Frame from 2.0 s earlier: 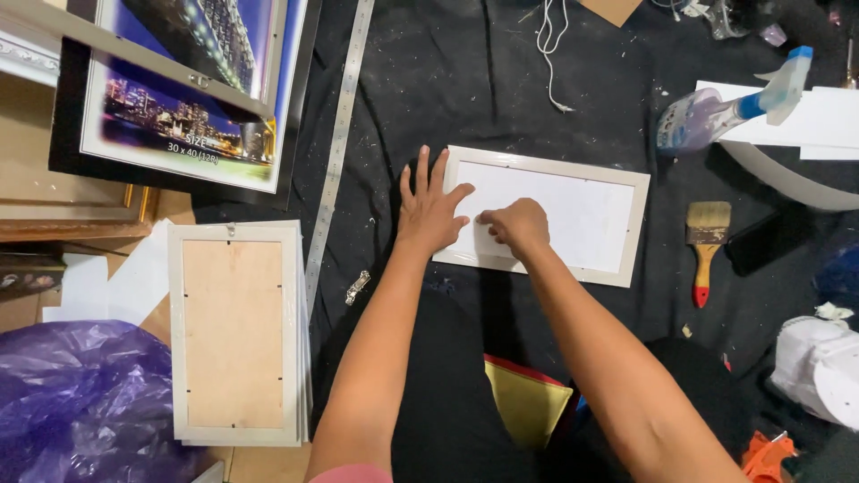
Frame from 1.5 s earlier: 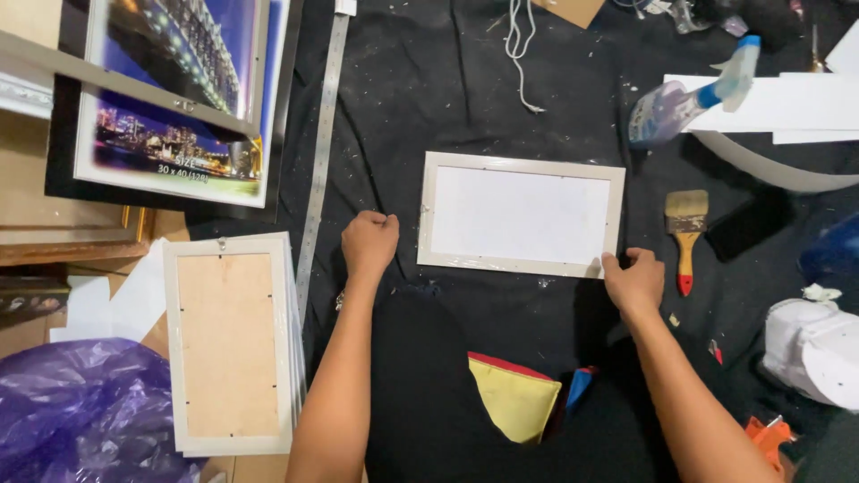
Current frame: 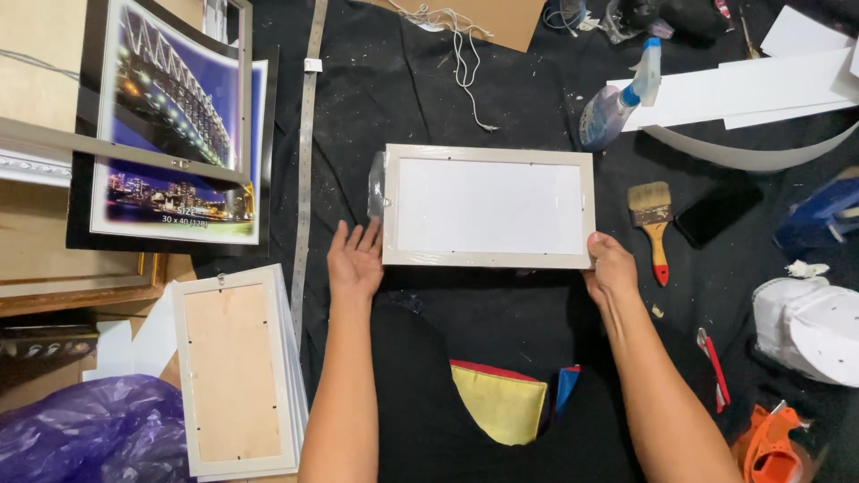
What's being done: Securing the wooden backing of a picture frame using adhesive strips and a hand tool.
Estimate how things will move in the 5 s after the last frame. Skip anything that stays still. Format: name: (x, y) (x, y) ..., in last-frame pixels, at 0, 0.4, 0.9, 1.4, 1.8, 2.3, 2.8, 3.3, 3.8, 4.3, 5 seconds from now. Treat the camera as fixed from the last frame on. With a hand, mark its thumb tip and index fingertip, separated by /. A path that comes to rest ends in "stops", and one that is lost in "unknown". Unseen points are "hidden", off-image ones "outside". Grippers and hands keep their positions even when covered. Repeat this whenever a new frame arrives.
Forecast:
white picture frame: (489, 207) (490, 201) (485, 219) (489, 223) stops
left hand: (343, 219)/(355, 230) (309, 229)/(334, 242) (446, 234)/(426, 215) (517, 304)/(531, 285) (416, 232)/(401, 209) (400, 240)/(389, 243) (399, 240)/(389, 242) (399, 241)/(388, 242) (397, 235)/(389, 241) (400, 232)/(396, 230) (407, 236)/(403, 236)
right hand: (595, 233)/(592, 230) (597, 233)/(593, 229) (589, 243)/(584, 240) (585, 243)/(584, 242) (588, 222)/(589, 234) (531, 232)/(549, 231) (552, 215)/(573, 201) (538, 223)/(552, 195) (556, 216)/(587, 214) (549, 226)/(577, 222) (570, 230)/(589, 230)

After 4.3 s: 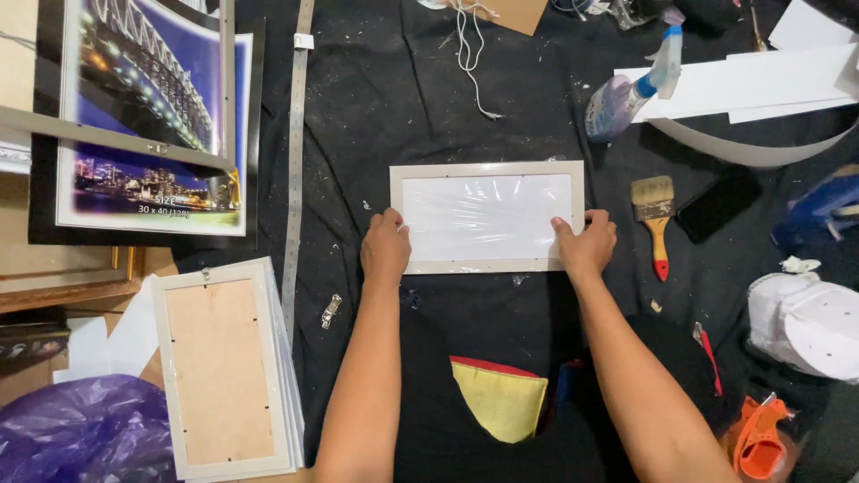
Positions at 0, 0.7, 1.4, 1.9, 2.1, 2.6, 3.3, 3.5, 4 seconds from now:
white picture frame: (487, 217) (490, 223) (501, 221) (557, 240) (557, 240) (504, 226) (482, 218) stops
wooden backing board: hidden outside outside outside outside (411, 254) (484, 221) stops
left hand: (403, 228)/(398, 225) (408, 231)/(404, 231) (446, 215)/(425, 192) (608, 311)/(611, 291) outside/(726, 360) (302, 272)/(300, 261) (408, 204)/(398, 200) (421, 217)/(389, 197) (420, 213)/(386, 187)
right hand: (557, 221)/(585, 218) (580, 227)/(598, 225) outside outside outside (557, 242)/(588, 222) (566, 227)/(587, 220) stops

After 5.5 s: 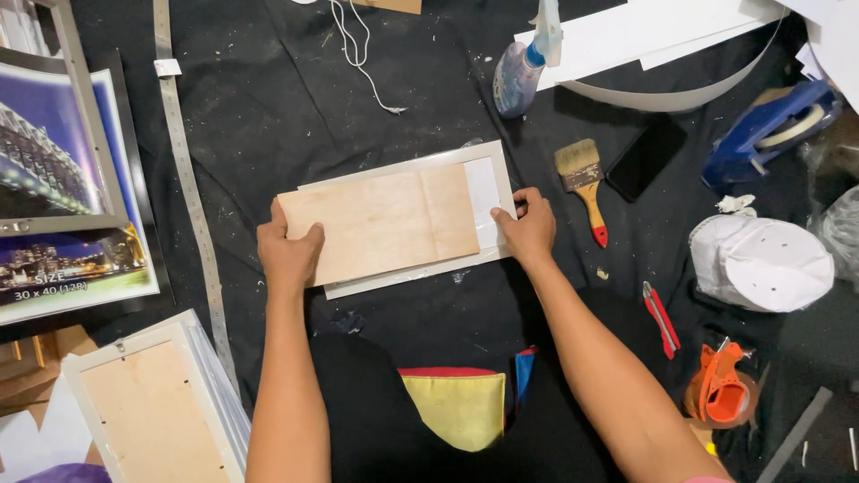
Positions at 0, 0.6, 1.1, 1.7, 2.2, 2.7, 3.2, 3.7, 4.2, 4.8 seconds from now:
wooden backing board: (381, 225) (390, 228) (379, 210) (320, 183) (313, 189) (300, 204) (274, 207) (388, 230) (392, 230) (379, 220)
left hand: (320, 226)/(276, 200) (324, 218)/(295, 217) (309, 211)/(283, 208) (243, 228)/(233, 232) (231, 235)/(234, 236) (195, 252)/(224, 241) (179, 256)/(215, 250) (293, 215)/(298, 235) (334, 216)/(298, 224) (307, 210)/(295, 226)
right hand: (495, 212)/(513, 201) (494, 213)/(513, 202) (495, 212)/(513, 201) (471, 261)/(473, 238) (473, 264)/(480, 265) (448, 174)/(440, 156) (444, 169)/(441, 152) (490, 217)/(518, 207) stops

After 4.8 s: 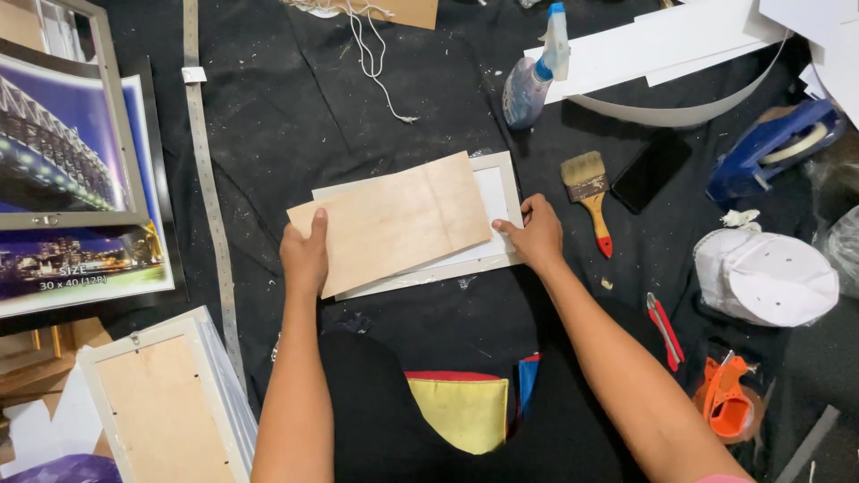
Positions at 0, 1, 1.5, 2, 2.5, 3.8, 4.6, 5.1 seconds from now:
white picture frame: (420, 225) (422, 223) (421, 223) (420, 224) (421, 225) (439, 223) (445, 236) (568, 218)
wooden backing board: (391, 224) (388, 227) (400, 234) (399, 230) (406, 230) (440, 224) (447, 234) hidden
left hand: (322, 212)/(309, 227) (313, 218)/(305, 233) (333, 212)/(314, 228) (331, 210)/(316, 228) (341, 212)/(312, 220) (358, 234)/(333, 229) (378, 244)/(344, 235) (407, 243)/(413, 243)
right hand: (497, 225)/(523, 214) (495, 244)/(524, 209) (495, 244)/(523, 209) (498, 238)/(524, 207) (494, 230)/(525, 208) (505, 225)/(538, 204) (395, 292)/(427, 235) (612, 305)/(600, 211)

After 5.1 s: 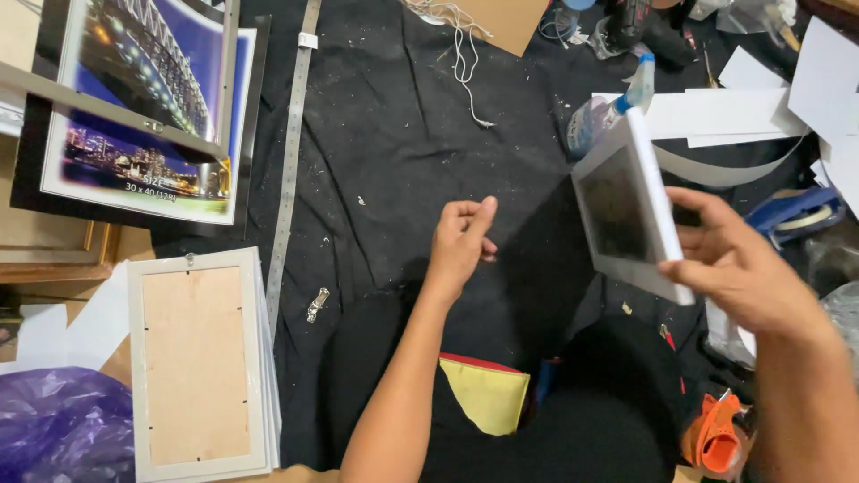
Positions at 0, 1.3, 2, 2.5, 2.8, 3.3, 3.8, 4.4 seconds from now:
white picture frame: (628, 208) (684, 190) (680, 195) (596, 221) (499, 236) (483, 224) (479, 218) (479, 218)
wooden backing board: hidden hidden hidden hidden (500, 236) (483, 224) stops
left hand: (490, 205)/(482, 213) (458, 193)/(459, 202) (456, 189)/(458, 198) (506, 239)/(502, 231) (433, 247)/(415, 242) (411, 226)/(376, 211) (499, 277)/(498, 241) (501, 279)/(495, 240)
right hand: (664, 274)/(656, 205) (787, 252)/(778, 181) (780, 257)/(770, 185) (596, 291)/(607, 214) (415, 295)/(439, 247) (538, 264)/(534, 251) (534, 268)/(532, 260) (526, 259)/(528, 262)

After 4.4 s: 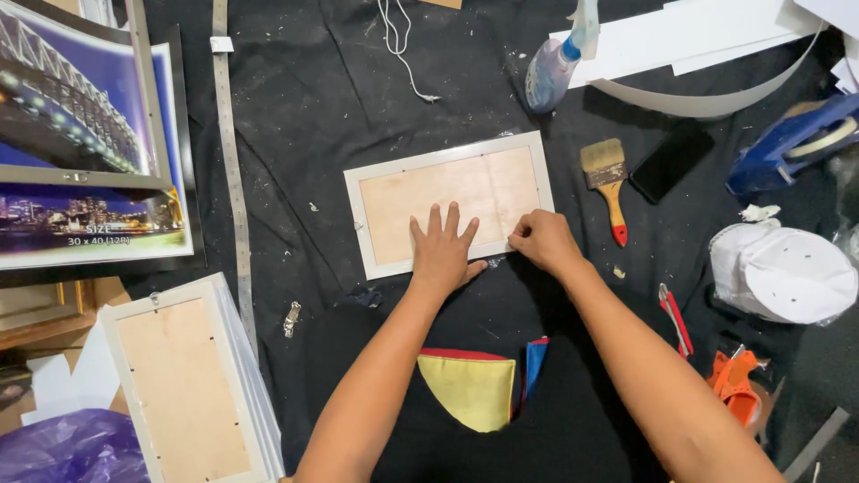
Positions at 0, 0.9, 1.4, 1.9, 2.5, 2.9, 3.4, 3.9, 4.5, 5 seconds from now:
red utility knife with silver tip: (675, 319) (675, 319) (675, 319) (675, 319) (675, 319) (675, 319) (675, 319) (675, 319) (676, 337) (653, 331)
left hand: (484, 265)/(474, 222) (493, 267)/(474, 217) (358, 248)/(352, 228) (362, 250)/(356, 231) (376, 243)/(366, 237) (400, 250)/(379, 241) (370, 238)/(344, 229) (376, 238)/(352, 231) (362, 235)/(344, 234) (358, 231)/(339, 238)
right hand: (514, 237)/(518, 239) (536, 216)/(531, 204) (453, 259)/(451, 249) (425, 256)/(432, 253) (423, 229)/(411, 170) (426, 228)/(404, 183) (474, 201)/(485, 164) (490, 211)/(498, 179) (667, 362)/(690, 353) outside

